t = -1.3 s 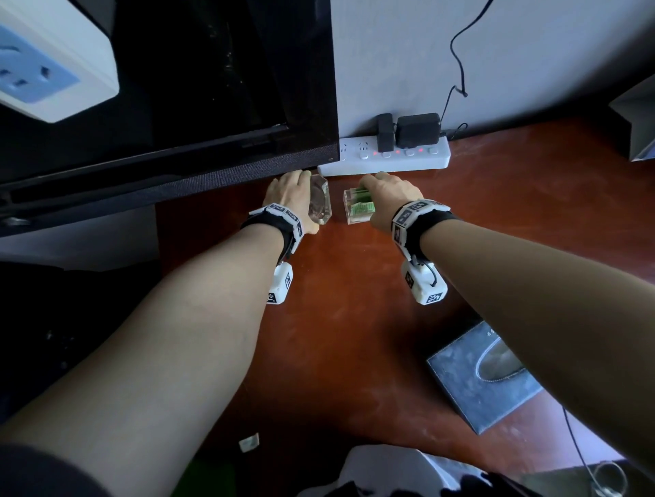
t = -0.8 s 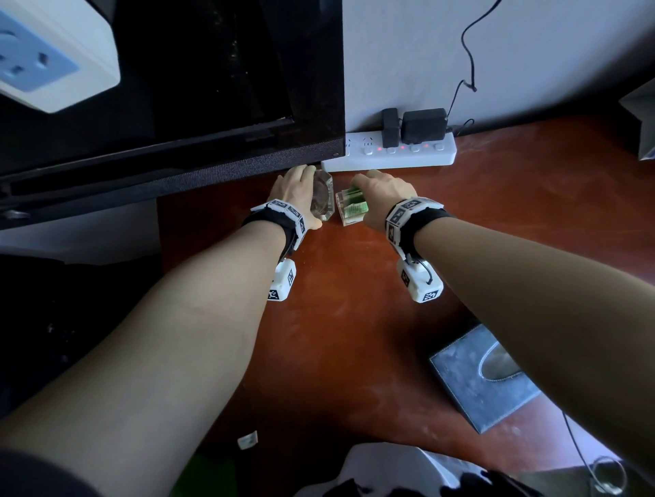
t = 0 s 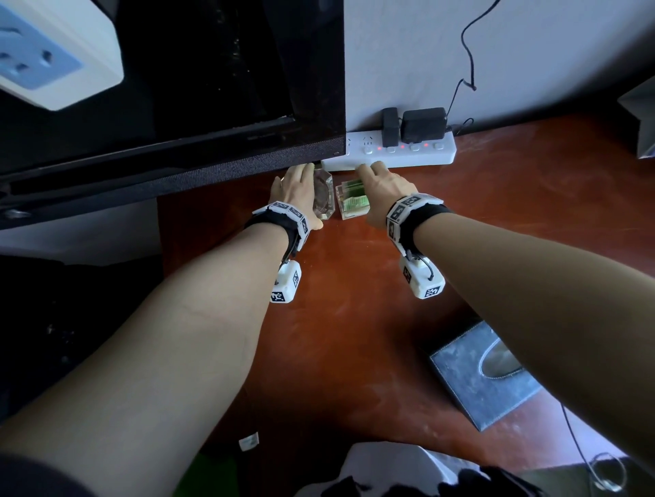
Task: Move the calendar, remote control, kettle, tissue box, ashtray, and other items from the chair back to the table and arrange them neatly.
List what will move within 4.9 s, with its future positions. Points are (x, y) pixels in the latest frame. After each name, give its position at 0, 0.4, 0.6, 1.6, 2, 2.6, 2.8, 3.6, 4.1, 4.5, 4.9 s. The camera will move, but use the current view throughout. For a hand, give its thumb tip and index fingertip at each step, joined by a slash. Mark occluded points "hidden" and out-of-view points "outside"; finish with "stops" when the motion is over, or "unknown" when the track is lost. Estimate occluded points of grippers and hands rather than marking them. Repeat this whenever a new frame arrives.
dark tissue box: (498, 365) (498, 365) (498, 365) (532, 355) (526, 353) (528, 358) (540, 354) outside (621, 224) (611, 227) (605, 225)
left hand: (322, 226)/(307, 164) (324, 258)/(305, 199) (359, 287)/(343, 235) (475, 365)/(434, 340) (471, 369)/(442, 354) (474, 368)/(442, 368) (479, 363)/(451, 363) (608, 240)/(568, 232) (556, 204)/(528, 201) (576, 234)/(533, 198) (555, 275)/(560, 225)
right hand: (375, 212)/(365, 177) (424, 235)/(411, 209) (497, 266)/(479, 259) (614, 324)/(590, 295) (570, 321)/(568, 285) (572, 325)/(571, 295) (582, 322)/(583, 293) outside outside (654, 242)/outside outside/(634, 210)

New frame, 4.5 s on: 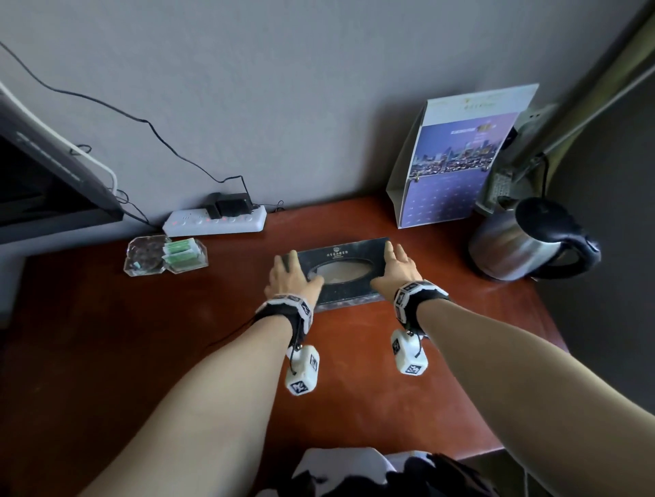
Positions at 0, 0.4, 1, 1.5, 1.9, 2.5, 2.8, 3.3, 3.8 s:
dark tissue box: (341, 274) (341, 273) (338, 260) (333, 240) (328, 223) (327, 218) stops
left hand: (317, 279)/(294, 254) (319, 313)/(317, 274) (304, 296)/(311, 257) (302, 271)/(306, 237) (298, 251)/(305, 226) (304, 250)/(275, 224) (298, 246)/(290, 236) (300, 247)/(286, 227) (299, 243)/(286, 226)
right hand: (376, 285)/(388, 244) (385, 300)/(368, 263) (385, 279)/(364, 240) (374, 257)/(357, 220) (368, 242)/(351, 205) (369, 238)/(381, 201) (370, 239)/(377, 211) (365, 237)/(373, 208) (365, 235)/(375, 206)

